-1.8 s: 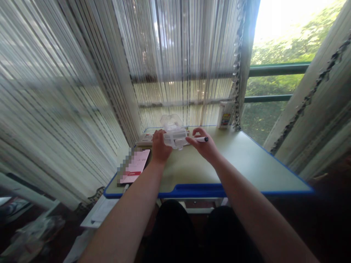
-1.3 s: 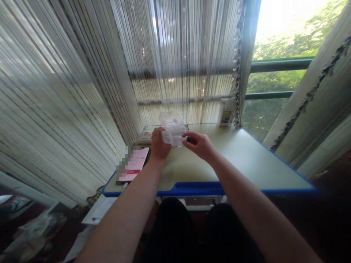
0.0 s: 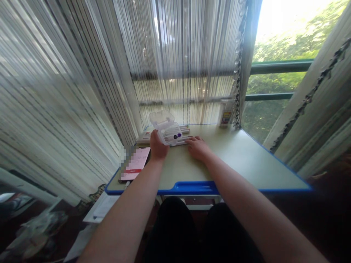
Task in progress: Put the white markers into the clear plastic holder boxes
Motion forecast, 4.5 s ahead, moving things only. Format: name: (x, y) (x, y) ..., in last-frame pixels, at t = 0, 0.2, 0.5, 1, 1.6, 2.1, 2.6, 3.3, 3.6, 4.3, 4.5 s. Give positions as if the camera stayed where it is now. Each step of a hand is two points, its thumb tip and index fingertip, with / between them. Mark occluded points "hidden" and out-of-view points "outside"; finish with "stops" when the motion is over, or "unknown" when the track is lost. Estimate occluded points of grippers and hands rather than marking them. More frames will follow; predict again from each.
white marker with black end: (172, 135) (172, 136) (172, 136) (178, 139) hidden hidden hidden (178, 139) stops
white marker with light blue end: (181, 143) (180, 147) (189, 141) (211, 126) (189, 140) (180, 141) (177, 142) (174, 141) (172, 139) (172, 139) (175, 141)
white marker with pinkish red end: hidden hidden hidden hidden hidden hidden hidden hidden (188, 140) (208, 122) (208, 129)
left hand: (166, 136)/(160, 132) (168, 137)/(161, 132) (168, 136)/(162, 133) (172, 138)/(167, 134) stops
right hand: (189, 147)/(184, 141) (188, 148)/(184, 143) (196, 142)/(193, 142) (203, 127)/(197, 129) (182, 140)/(182, 138) (178, 146)/(176, 141) (178, 146)/(174, 142) (193, 140)/(188, 136) (190, 144)/(187, 136) (203, 128)/(198, 130) (196, 128)/(191, 133)

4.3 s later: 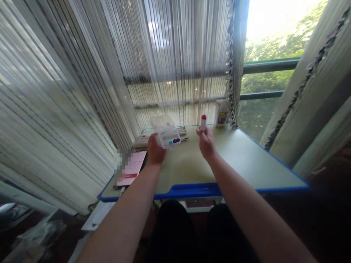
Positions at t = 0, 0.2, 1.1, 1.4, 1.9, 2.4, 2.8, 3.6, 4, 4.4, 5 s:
white marker with pinkish red end: (203, 123) (202, 130) (184, 142) (178, 141) (174, 143) (170, 145) (168, 145) (167, 144) (166, 143) (169, 144) (170, 144)
white marker with dark blue end: hidden hidden hidden hidden hidden hidden hidden hidden (203, 133) (206, 137) (191, 139)
right hand: (199, 129)/(194, 131) (191, 130)/(186, 134) (173, 145)/(176, 144) (174, 145)/(172, 142) (175, 143)/(174, 142) (173, 148)/(171, 147) (188, 136)/(185, 132) (185, 143)/(182, 144) (194, 133)/(193, 132) (191, 135)/(190, 134) (181, 142)/(182, 139)

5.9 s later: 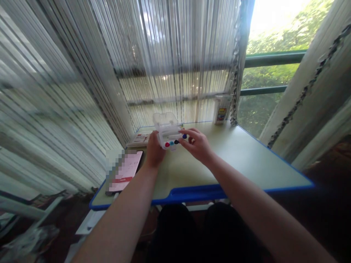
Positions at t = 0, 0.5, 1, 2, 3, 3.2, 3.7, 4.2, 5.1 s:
clear plastic marker box: (168, 134) (169, 135) (160, 123) (163, 128) (172, 130) stops
white marker with black end: (174, 141) (170, 135) (167, 129) (169, 134) (177, 138) hidden hidden hidden hidden
white marker with light blue end: (170, 142) (171, 144) (163, 130) (166, 136) (173, 139) (176, 140) stops
white marker with pinkish red end: (166, 142) (167, 145) (159, 132) (162, 138) (169, 140) (172, 140) stops
white marker with dark blue end: (178, 137) (173, 137) (167, 123) (170, 128) (177, 133) (179, 135) hidden hidden hidden
white marker with dark green end: hidden hidden (180, 130) (183, 112) (204, 122) (200, 127) (192, 131) (180, 132) (178, 132)
left hand: (168, 138)/(163, 135) (168, 140)/(163, 134) (157, 129)/(153, 123) (163, 133)/(159, 127) (168, 135)/(164, 129) (171, 136)/(168, 128) (172, 136)/(169, 130) stops
right hand: (179, 139)/(177, 135) (176, 142)/(176, 135) (183, 132)/(178, 131) (190, 112)/(190, 110) (196, 126)/(190, 127) (183, 130)/(184, 131) (179, 134)/(182, 133) (179, 136)/(181, 133) (182, 135)/(178, 133)

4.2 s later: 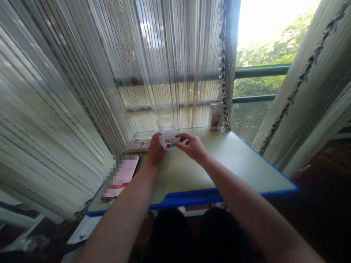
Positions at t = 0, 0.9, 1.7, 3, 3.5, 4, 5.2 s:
clear plastic marker box: (168, 137) (171, 136) (162, 132) (165, 133) (167, 135) (168, 136) (171, 137)
white marker with black end: hidden hidden (167, 137) (170, 139) (172, 141) (174, 142) hidden
white marker with light blue end: (171, 144) (173, 144) (163, 138) (166, 140) (168, 141) (169, 143) hidden
white marker with pinkish red end: (167, 144) (169, 144) (160, 140) (162, 142) (164, 142) (166, 143) (170, 145)
white marker with dark blue end: hidden hidden (168, 132) (170, 134) (172, 136) (173, 137) hidden
white marker with dark green end: (177, 140) (174, 139) (164, 133) (166, 136) (168, 137) (170, 138) hidden
white marker with orange end: hidden hidden hidden hidden (193, 123) (180, 136) (171, 141)
left hand: (170, 142)/(165, 137) (169, 142)/(165, 138) (160, 138)/(156, 134) (161, 138)/(158, 133) unknown
right hand: (175, 143)/(177, 140) (178, 142)/(175, 140) (186, 136)/(186, 134) (177, 141)/(175, 141) (206, 127)/(203, 132) (181, 138)/(182, 136) (172, 144)/(166, 141)

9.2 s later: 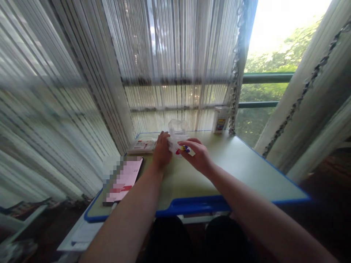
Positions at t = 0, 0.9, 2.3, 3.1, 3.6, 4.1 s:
clear plastic marker box: (178, 139) (180, 140) (180, 140) (162, 134) (163, 134) (166, 135)
white marker with pinkish red end: (177, 150) (179, 152) (178, 148) (160, 143) (162, 145) (164, 146)
white marker with yellow end: (180, 146) (179, 145) (178, 144) (158, 139) (159, 140) (163, 141)
white marker with bright green end: hidden hidden hidden (176, 134) (181, 132) (185, 130)
left hand: (173, 145)/(172, 136) (178, 145)/(175, 137) (177, 143)/(173, 135) (159, 138)/(155, 133) (161, 139)/(154, 134) (167, 138)/(163, 137)
right hand: (180, 150)/(178, 145) (182, 148)/(177, 146) (182, 144)/(181, 144) (181, 148)/(177, 144) (174, 138)/(171, 136) (191, 134)/(189, 134)

